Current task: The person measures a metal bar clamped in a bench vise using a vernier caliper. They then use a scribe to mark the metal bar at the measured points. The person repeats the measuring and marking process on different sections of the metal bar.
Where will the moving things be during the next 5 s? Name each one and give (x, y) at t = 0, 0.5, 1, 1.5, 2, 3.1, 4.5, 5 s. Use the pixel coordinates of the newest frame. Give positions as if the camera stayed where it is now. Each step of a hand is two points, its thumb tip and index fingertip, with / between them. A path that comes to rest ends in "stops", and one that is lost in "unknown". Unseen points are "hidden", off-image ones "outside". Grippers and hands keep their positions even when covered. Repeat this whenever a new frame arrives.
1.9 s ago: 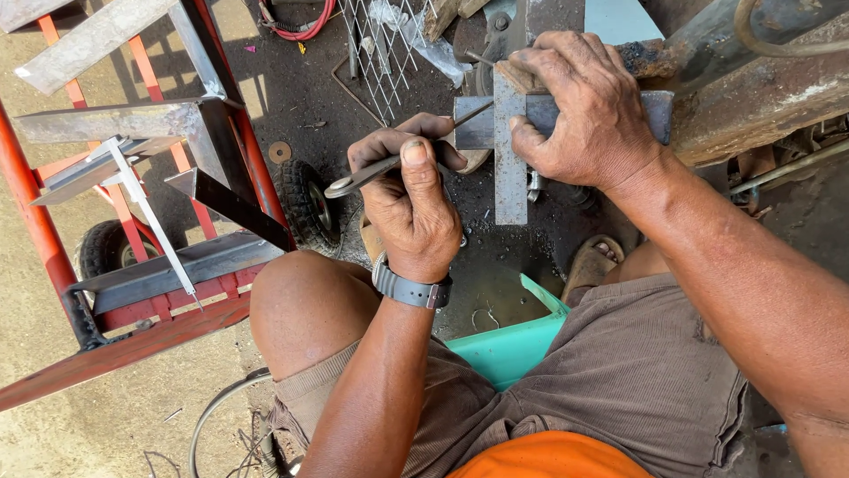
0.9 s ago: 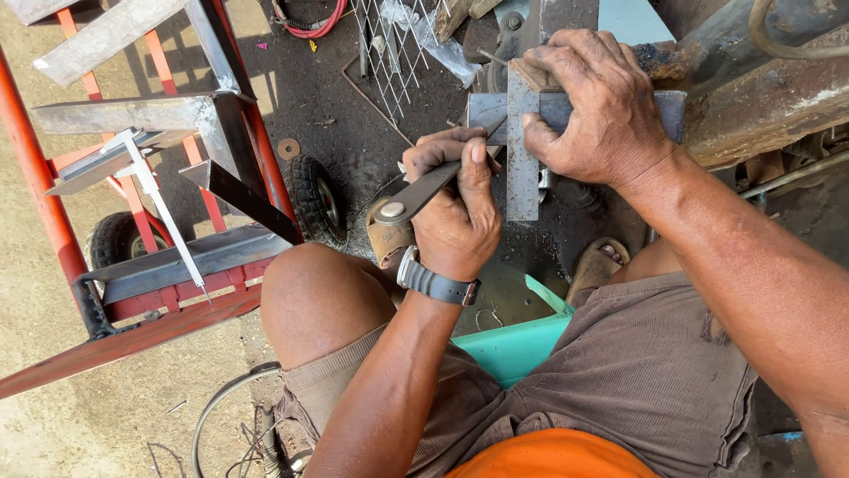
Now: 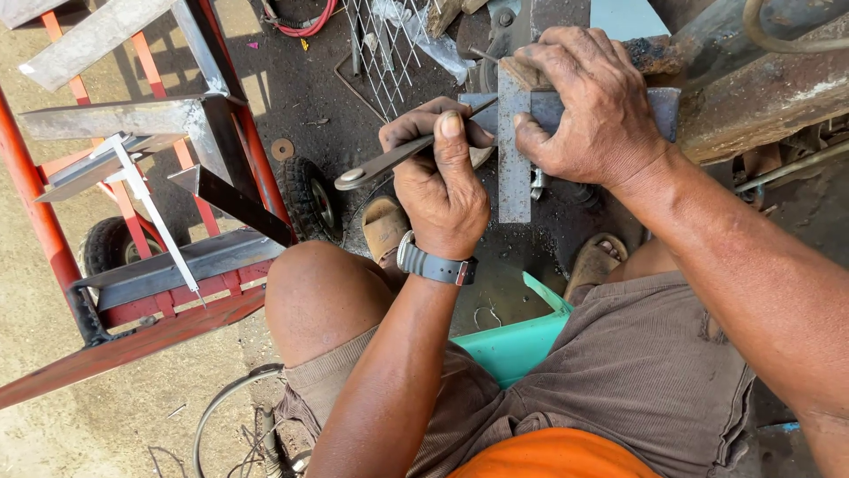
flat pointed metal scribe: (409, 149) (413, 185) (403, 164) (417, 155) (421, 159) (413, 142) (301, 126) (331, 116)
steel try square: (515, 119) (516, 122) (520, 120) (518, 118) (516, 120) (519, 115) (516, 109) outside
left hand: (448, 122)/(445, 129) (454, 154)/(450, 164) (446, 136)/(437, 142) (459, 127)/(450, 133) (465, 129)/(452, 136) (454, 115)/(451, 120) (305, 105)/(323, 124) (328, 94)/(342, 111)
right hand: (525, 122)/(521, 56) (525, 124)/(523, 59) (525, 122)/(523, 59) (524, 121)/(522, 57) (524, 119)/(522, 54) (526, 120)/(524, 56) (558, 98)/(543, 37) outside

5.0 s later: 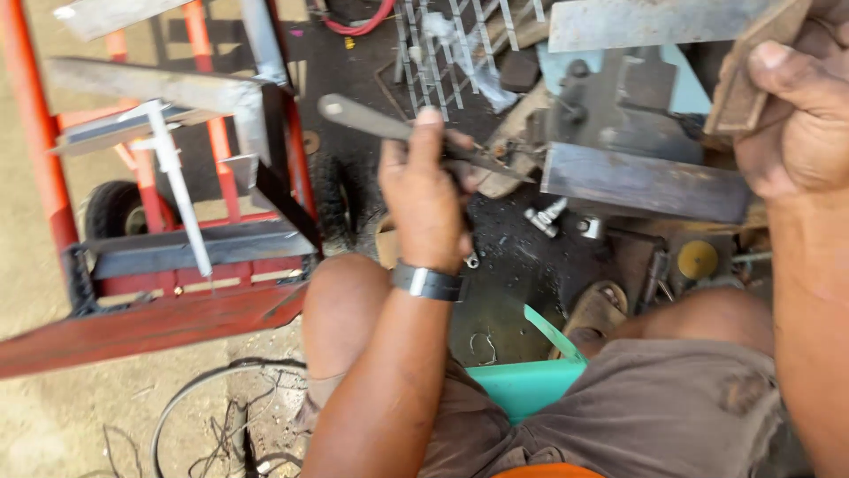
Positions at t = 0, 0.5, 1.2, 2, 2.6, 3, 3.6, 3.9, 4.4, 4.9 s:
flat pointed metal scribe: (422, 137) (402, 140) (418, 137) (472, 154) (450, 136) (443, 127) (547, 225) (636, 274) (580, 287) (605, 332)
steel try square: (690, 19) outside (677, 31) (696, 233) (625, 72) (613, 80) (617, 88) stops
left hand: (427, 115)/(432, 133) (409, 119)/(421, 137) (428, 114)/(434, 129) (483, 129)/(504, 158) (454, 109)/(476, 136) (452, 107)/(473, 125) (552, 254)/(532, 234) (202, 186)/(263, 152) (147, 159)/(174, 145) (192, 185)/(176, 216)
right hand: (761, 60)/(795, 8) outside (742, 40)/(750, 2) (737, 209)/(744, 184) (651, 59)/(667, 29) (650, 48)/(666, 33) (577, 268)/(562, 269) (640, 318)/(617, 305) (589, 331)/(563, 312) (605, 363)/(594, 347)

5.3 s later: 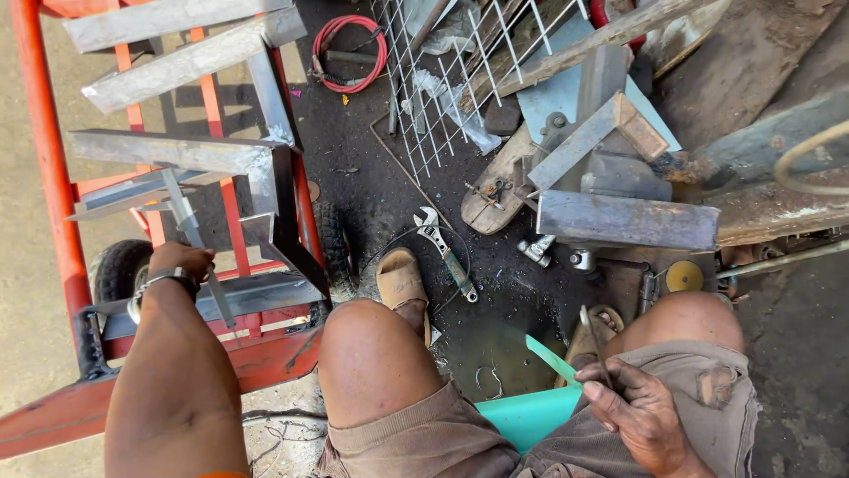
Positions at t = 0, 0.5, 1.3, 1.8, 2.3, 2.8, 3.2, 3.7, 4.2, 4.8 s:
flat pointed metal scribe: (598, 358) outside (719, 401) (748, 429) (722, 383) (789, 386) (684, 388) (746, 421) (758, 429) (776, 426)
silver vernier caliper: (194, 239) (10, 219) (582, 266) (620, 300) (636, 318) (655, 342) (671, 333) (663, 333) stops
left hand: (193, 274)/(213, 252) outside (649, 331)/(631, 315) (593, 309)/(600, 288) (620, 339)/(617, 301) (603, 332)/(591, 346) (549, 298)/(541, 335) (516, 305)/(526, 328) (518, 313)/(515, 343) (510, 307)/(514, 334)
right hand: (594, 387)/(584, 379) (789, 458)/(742, 426) (659, 333)/(648, 330) (701, 362)/(698, 347) (661, 318)/(672, 323) (664, 329)/(661, 329) (624, 347)/(681, 306) (684, 365)/(752, 332) (697, 366)/(755, 330) (712, 364)/(775, 331)

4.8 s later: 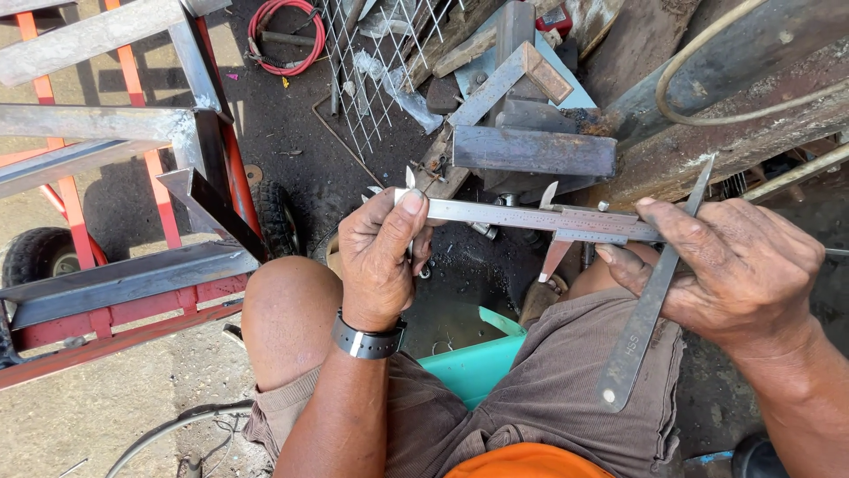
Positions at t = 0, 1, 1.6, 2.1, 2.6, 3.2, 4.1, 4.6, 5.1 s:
flat pointed metal scribe: (655, 289) (676, 300) (682, 301) (687, 297) (675, 297) (666, 299) (662, 299) stops
silver vernier caliper: (557, 220) (562, 225) (563, 221) (565, 211) (549, 214) (544, 215) (537, 217) stops
left hand: (415, 199)/(425, 233) (400, 192)/(418, 221) (414, 190)/(418, 209) (478, 218)/(452, 190) (561, 230)/(545, 191) (556, 232)/(538, 196) (549, 232)/(532, 196) stops
right hand: (604, 247)/(649, 205) (631, 258)/(671, 215) (640, 258)/(676, 215) (641, 254)/(683, 211) (630, 255)/(661, 211) (615, 259)/(659, 216) (613, 257)/(655, 218) stops

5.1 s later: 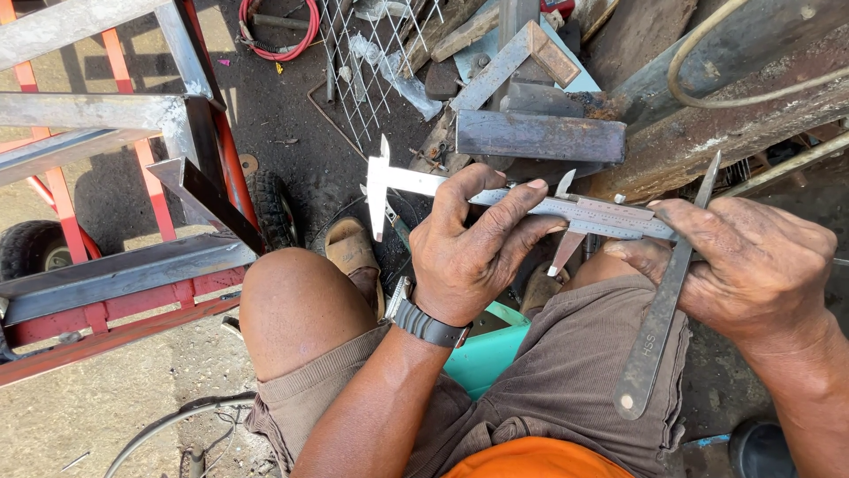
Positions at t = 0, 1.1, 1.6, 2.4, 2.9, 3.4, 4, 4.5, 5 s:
flat pointed metal scribe: (669, 289) (665, 283) (589, 267) (632, 289) (621, 291) (654, 168) (550, 95) (617, 147) (662, 221)
steel try square: (504, 62) (504, 62) (504, 62) (504, 62) (504, 62) (504, 62) (501, 55) (566, 120) (634, 181)
silver vernier caliper: (541, 206) (542, 200) (496, 151) (519, 142) (527, 143) (409, 117) (402, 96) (405, 93) (464, 44)
left hand: (554, 221)/(534, 183) (553, 218)/(532, 177) (538, 227)/(522, 183) (525, 215)/(522, 196) (530, 212)/(526, 192) (416, 154)/(415, 137) (395, 119)/(408, 93) (397, 108)/(413, 85) (443, 74)/(437, 86)
right hand: (618, 245)/(666, 212) (616, 236)/(665, 205) (553, 212)/(592, 189) (563, 216)/(558, 216) (576, 211)/(566, 214) (607, 104)/(608, 93) (541, 69)/(550, 42) (594, 113)/(597, 86) (649, 189)/(657, 165)

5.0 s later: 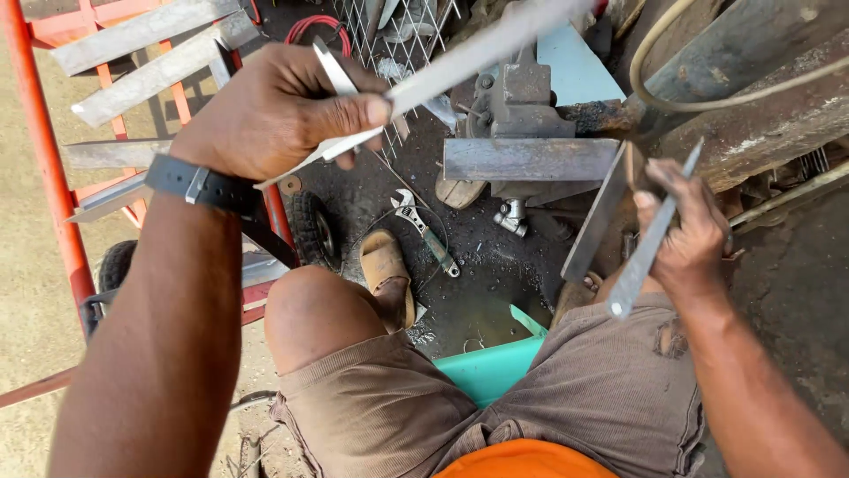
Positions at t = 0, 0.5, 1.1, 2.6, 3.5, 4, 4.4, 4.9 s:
flat pointed metal scribe: (655, 232) (675, 298) (672, 253) (631, 150) (625, 152) (621, 157) (618, 170) (624, 181)
steel try square: (605, 197) (621, 249) (608, 205) (573, 142) (571, 141) (575, 140) stops
silver vernier caliper: (411, 93) (430, 161) (446, 158) stops
left hand: (392, 121)/(396, 127) (432, 162)/(417, 174) (447, 158)/(432, 164) (449, 162)/(418, 158) stops
right hand: (638, 200)/(650, 175) (660, 260)/(675, 238) (655, 217)/(668, 197) (644, 133)/(606, 127) (645, 134)/(601, 128) (606, 147)/(601, 130) (599, 161)/(602, 130) (610, 166)/(604, 137)

